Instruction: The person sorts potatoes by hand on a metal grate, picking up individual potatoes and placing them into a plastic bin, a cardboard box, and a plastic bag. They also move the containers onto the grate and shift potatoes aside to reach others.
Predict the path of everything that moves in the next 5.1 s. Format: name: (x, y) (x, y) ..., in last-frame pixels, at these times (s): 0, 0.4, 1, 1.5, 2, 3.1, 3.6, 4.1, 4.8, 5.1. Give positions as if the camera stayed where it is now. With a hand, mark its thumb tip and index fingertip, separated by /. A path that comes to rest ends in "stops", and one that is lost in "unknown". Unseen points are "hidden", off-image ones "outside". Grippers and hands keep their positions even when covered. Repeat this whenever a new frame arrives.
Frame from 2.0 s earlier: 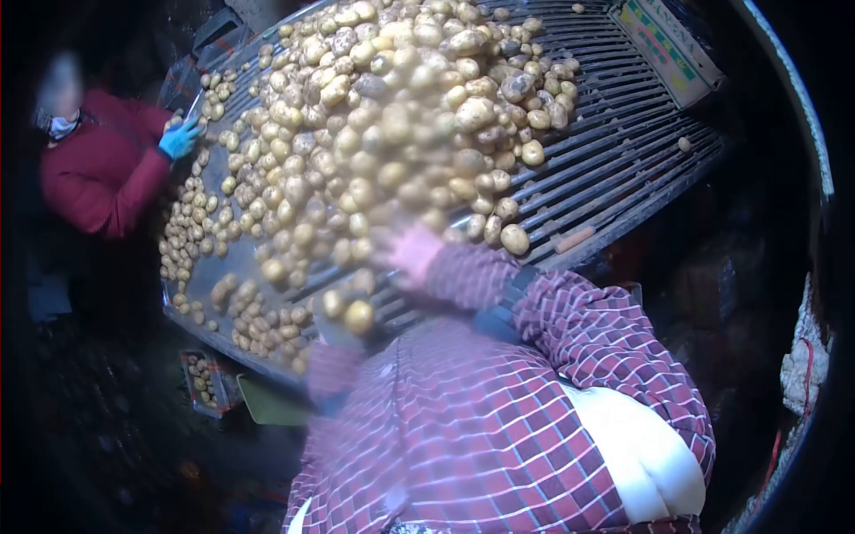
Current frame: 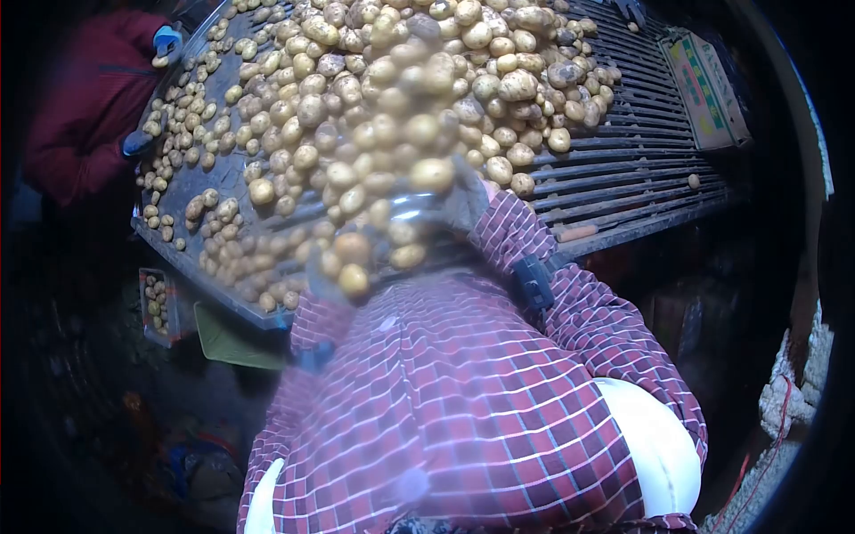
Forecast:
handful of yellow potatoes: (347, 264) (344, 269) (310, 274) (327, 260) (336, 259) (358, 253) (350, 249) (292, 281) (188, 382) (202, 407)
handful of small potatoes: hidden hidden hidden hidden hidden hidden hidden (397, 190) (162, 331) (123, 308)
left hand: (358, 261)/(356, 232) (311, 249)/(339, 231) (295, 255)/(315, 245) (302, 235)/(325, 226) (300, 245)/(318, 236) (315, 249)/(326, 242) (335, 234)/(347, 224) (272, 277)/(279, 256) (186, 381)/(182, 371) (197, 399)/(195, 385)
right hand: (438, 167)/(417, 159) (441, 158)/(436, 137) (409, 106)/(414, 74) (413, 176)/(410, 148) (498, 104)/(503, 71) (558, 61)/(561, 52) (565, 79)/(571, 71) (385, 162)/(389, 137) (155, 301)/(168, 307) (133, 305)/(133, 290)

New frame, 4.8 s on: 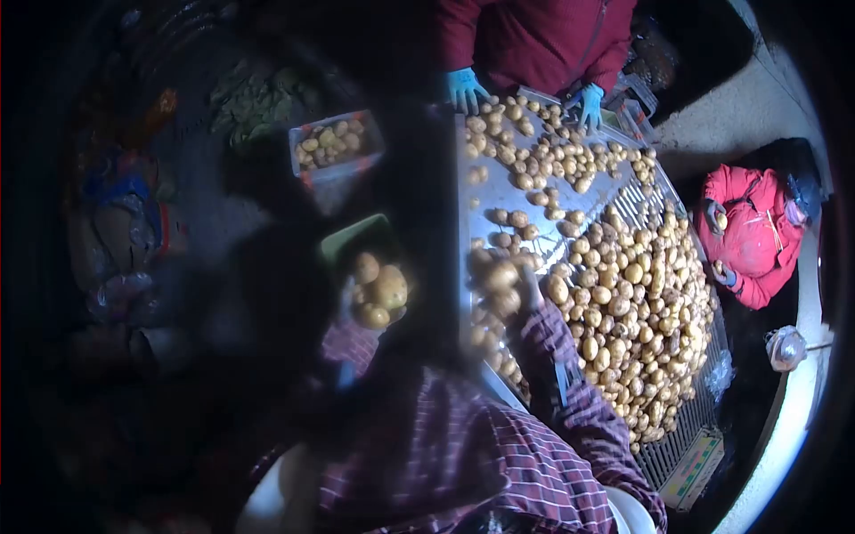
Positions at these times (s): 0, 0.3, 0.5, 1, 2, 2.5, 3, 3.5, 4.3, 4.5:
handful of yellow potatoes: (378, 291) (334, 308) (314, 295) (337, 132) hidden hidden hidden hidden hidden hidden
handful of small potatoes: (500, 282) (380, 128) (336, 126) hidden hidden hidden hidden hidden hidden hidden
oval yellow potato: hidden hidden hidden hidden (577, 302) (598, 407) (568, 473) (442, 523) hidden hidden
left hand: (365, 278)/(387, 277) (321, 285)/(341, 278) (302, 289)/(321, 282) (318, 181)/(335, 181) (579, 312)/(577, 295) (597, 414)/(611, 397) (572, 394)/(577, 389) (555, 385)/(557, 382) (564, 392)/(566, 383) (575, 385)/(571, 383)
right hand: (518, 258)/(482, 255) (400, 152)/(408, 144) (402, 165)/(410, 157) (512, 344)/(512, 329) (570, 432)/(566, 423) (607, 405)/(601, 384) (579, 479)/(577, 465) (460, 530)/(455, 524) (615, 420)/(624, 413) (592, 410)/(599, 399)

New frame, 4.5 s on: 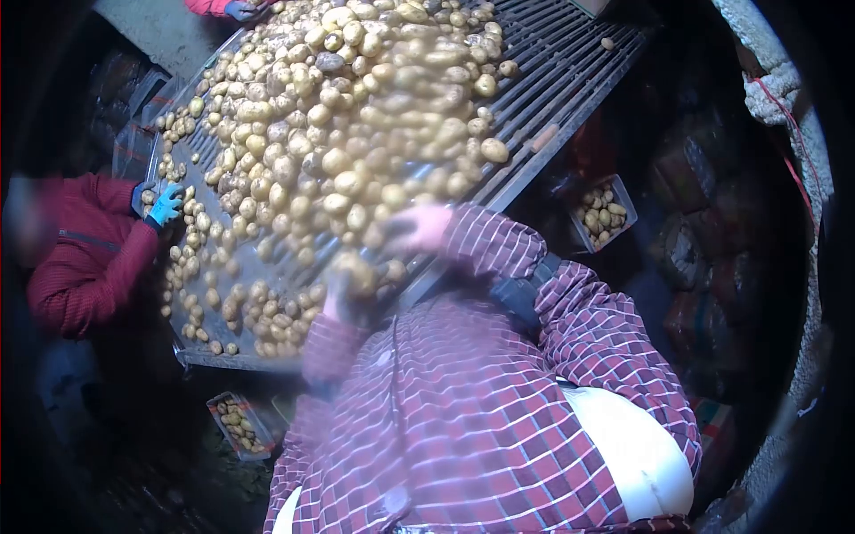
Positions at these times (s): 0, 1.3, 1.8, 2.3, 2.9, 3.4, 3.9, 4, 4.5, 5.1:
few yellow potatoes: (353, 272) (226, 424) hidden hidden hidden hidden hidden hidden hidden hidden
round pale potato: hidden hidden hidden hidden hidden hidden hidden hidden (265, 231) (282, 289)
left hand: (348, 280)/(360, 260) (217, 432)/(218, 427) (199, 355)/(194, 351) (287, 179)/(272, 161) (298, 267)/(286, 244) (298, 256)/(276, 234) (298, 261)/(275, 241) (298, 261)/(275, 241) (295, 258)/(274, 241) (296, 296)/(269, 276)
right hand: (396, 225)/(388, 201) (314, 300)/(305, 288) (370, 161)/(369, 136) (299, 194)/(291, 164) (274, 159)/(257, 138) (249, 192)/(234, 171) (279, 107)/(275, 92) (287, 97)/(284, 86) (263, 93)/(260, 89) (268, 204)/(256, 183)

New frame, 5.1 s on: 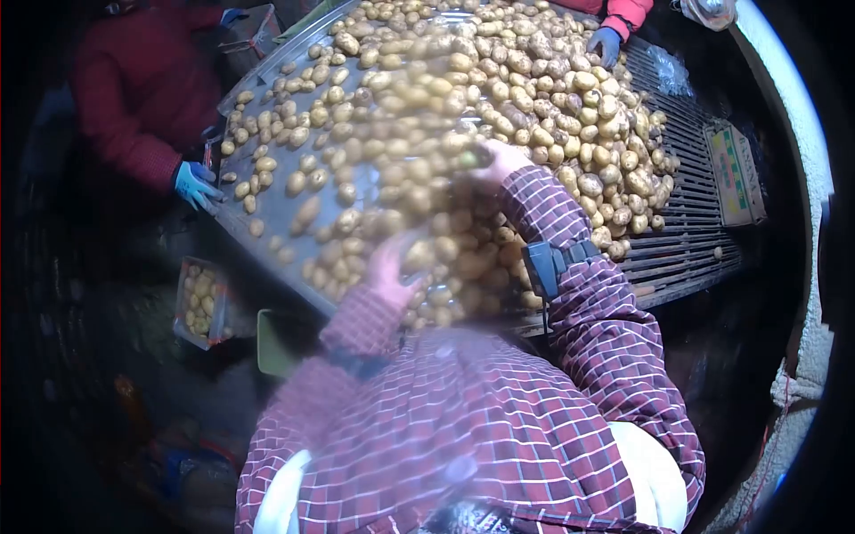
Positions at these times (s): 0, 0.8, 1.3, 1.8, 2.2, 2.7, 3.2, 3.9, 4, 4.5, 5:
round pale potato: (418, 255) (282, 387) (288, 433) (259, 418) (439, 284) (592, 405) (567, 419) hidden hidden hidden hidden
handful of greenish potatoes: (466, 158) (375, 194) (195, 334) hidden hidden hidden hidden hidden hidden hidden hidden
left hand: (426, 272)/(417, 234) (261, 393)/(266, 376) (274, 437)/(275, 423) (240, 438)/(243, 412) (298, 336)/(304, 317) (490, 274)/(501, 252) (500, 281)/(509, 258) (505, 272)/(511, 246) (507, 269)/(512, 244) (506, 267)/(510, 239) (508, 257)/(511, 237)
right hand: (465, 174)/(463, 144) (363, 182)/(376, 176) (181, 304)/(184, 325) (207, 364)/(214, 363) (442, 258)/(417, 264) (605, 402)/(598, 394) (585, 426)/(577, 421) (618, 259)/(621, 247) (630, 228)/(636, 214) (629, 225)/(634, 209) (614, 200)/(614, 183)

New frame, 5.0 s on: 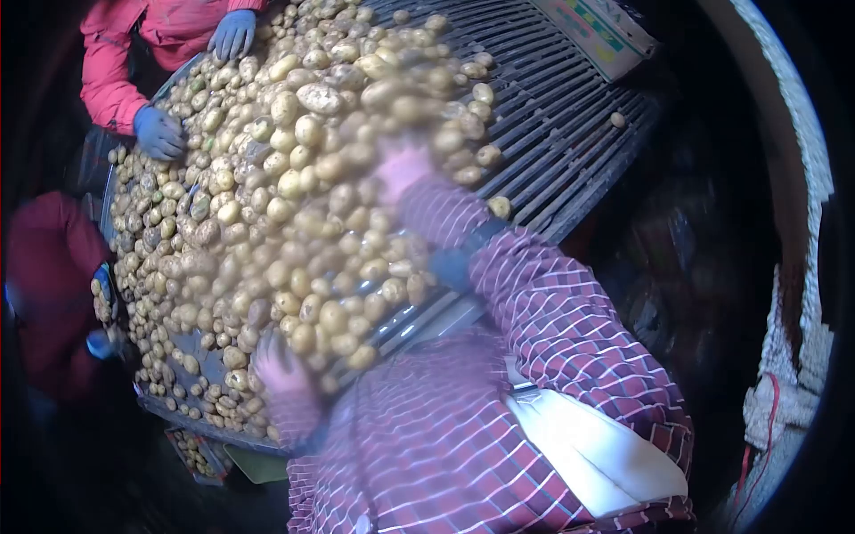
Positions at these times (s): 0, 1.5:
left hand: (287, 350)/(276, 331) (321, 308)/(335, 283)
right hand: (382, 190)/(375, 166) (360, 233)/(359, 198)

